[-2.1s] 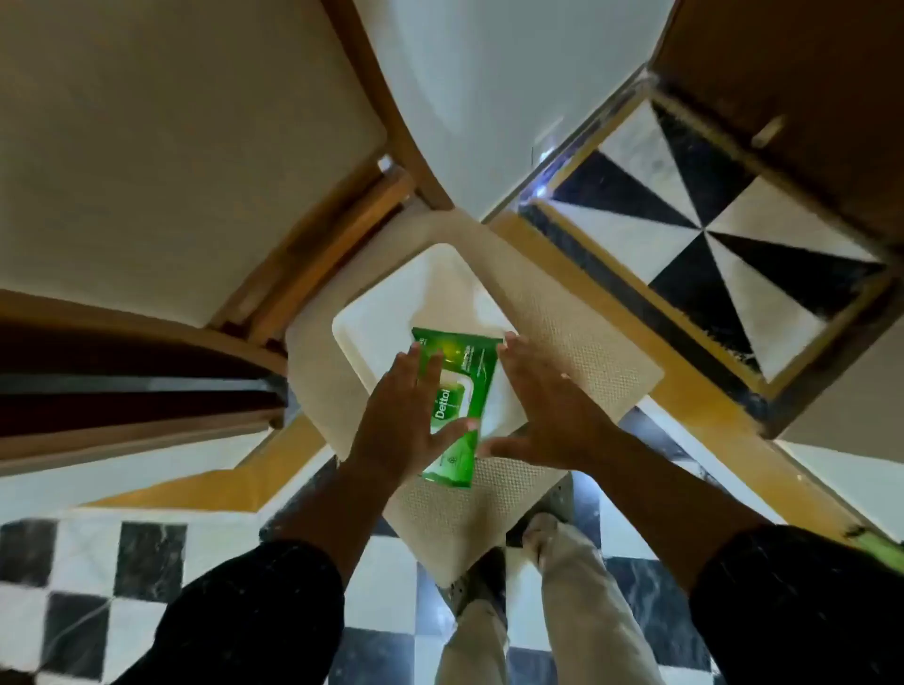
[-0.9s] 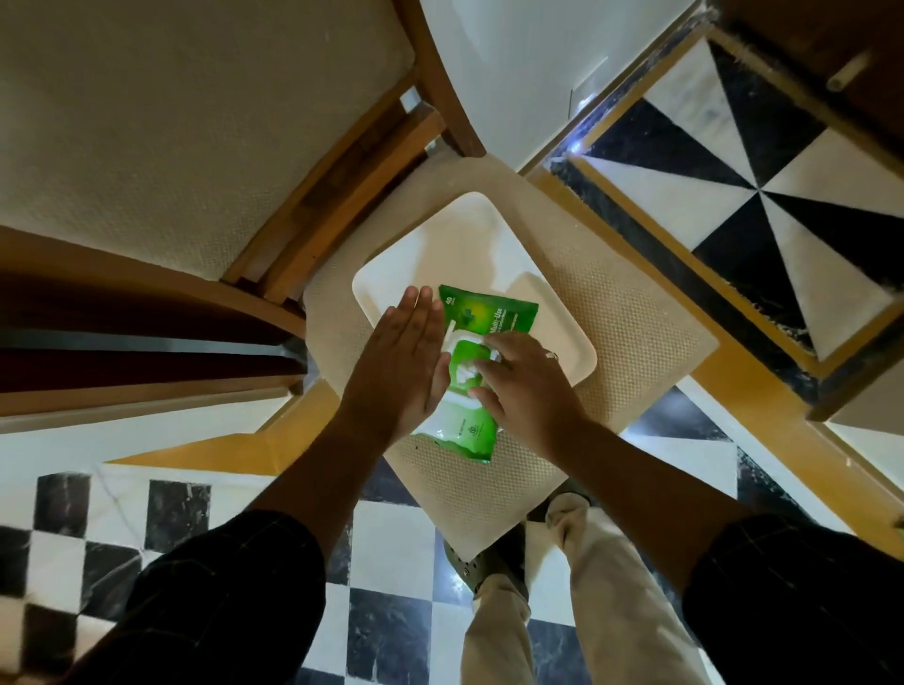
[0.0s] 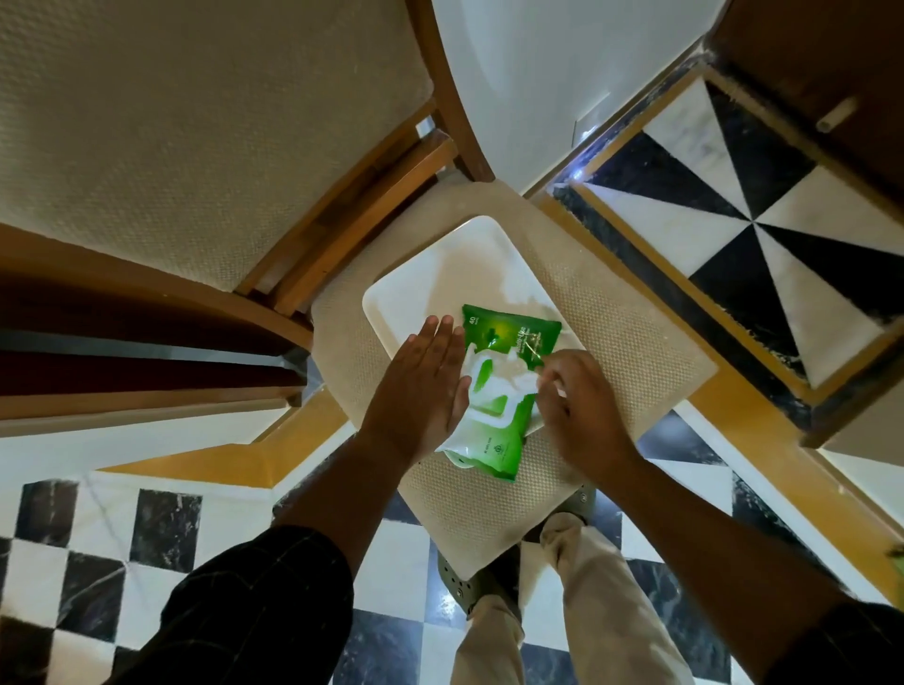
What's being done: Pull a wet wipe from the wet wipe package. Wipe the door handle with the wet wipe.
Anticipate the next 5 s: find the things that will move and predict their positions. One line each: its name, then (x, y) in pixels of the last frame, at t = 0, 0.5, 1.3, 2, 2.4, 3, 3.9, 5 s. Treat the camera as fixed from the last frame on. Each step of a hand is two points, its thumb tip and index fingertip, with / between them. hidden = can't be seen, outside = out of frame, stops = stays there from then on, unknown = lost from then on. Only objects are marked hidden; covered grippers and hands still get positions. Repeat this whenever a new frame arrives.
green wet wipe package: (497, 390) (491, 384) outside hidden hidden hidden hidden hidden
white wet wipe: (520, 380) (580, 358) hidden hidden hidden hidden hidden hidden
left hand: (470, 371)/(454, 338) (517, 417)/(504, 366) unknown
right hand: (545, 379)/(545, 385) (623, 360)/(616, 366) unknown

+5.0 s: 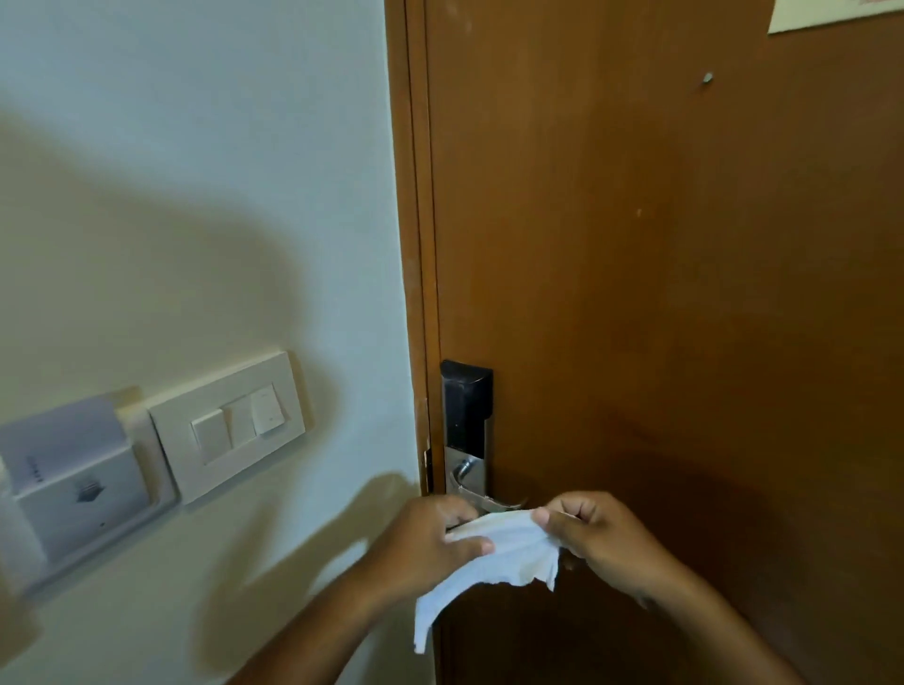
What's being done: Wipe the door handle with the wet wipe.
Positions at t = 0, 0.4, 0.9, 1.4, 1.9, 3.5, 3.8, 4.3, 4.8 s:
white wet wipe: (497, 554) (487, 524) (486, 495) (489, 483) (502, 489) (468, 484) (501, 496) (552, 507) (524, 506)
left hand: (499, 540)/(490, 536) (447, 492)/(440, 494) (454, 472)/(444, 459) (500, 365)/(468, 305) (523, 349)/(488, 283) stops
right hand: (535, 509)/(535, 543) (546, 505)/(563, 509) (481, 518)/(466, 498) (446, 513)/(441, 492) (489, 524)/(466, 498) (459, 533)/(459, 506) (497, 524)/(481, 500) (557, 532)/(532, 507) (525, 544)/(503, 531)

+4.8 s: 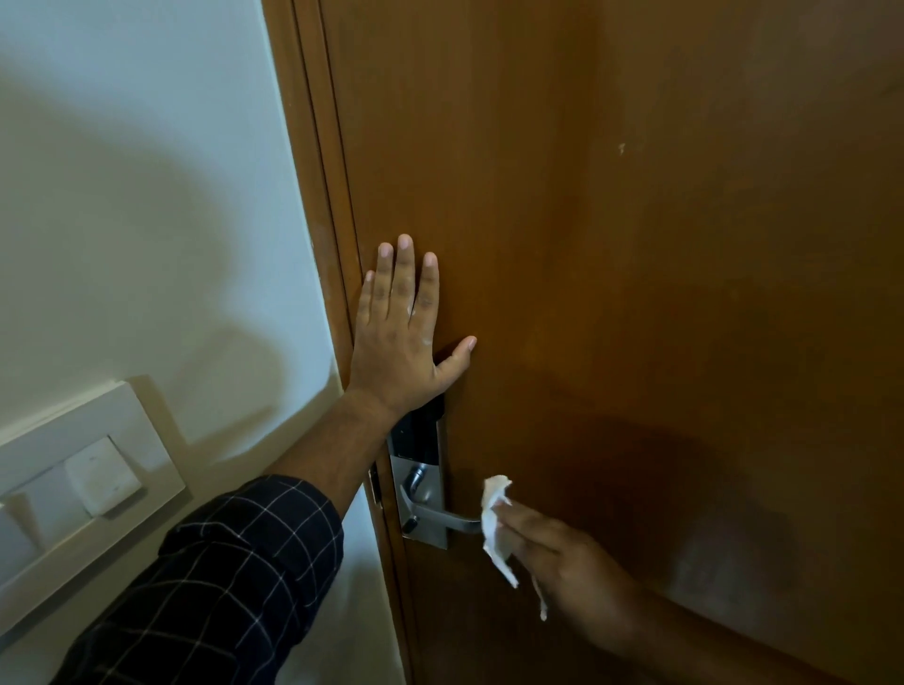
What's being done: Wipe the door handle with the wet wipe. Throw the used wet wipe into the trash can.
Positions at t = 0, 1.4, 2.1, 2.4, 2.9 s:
white wet wipe: (497, 528) outside outside hidden hidden
left hand: (472, 333)/(427, 256) (623, 643)/(625, 649) outside unknown
right hand: (504, 576)/(476, 563) outside/(669, 660) outside unknown

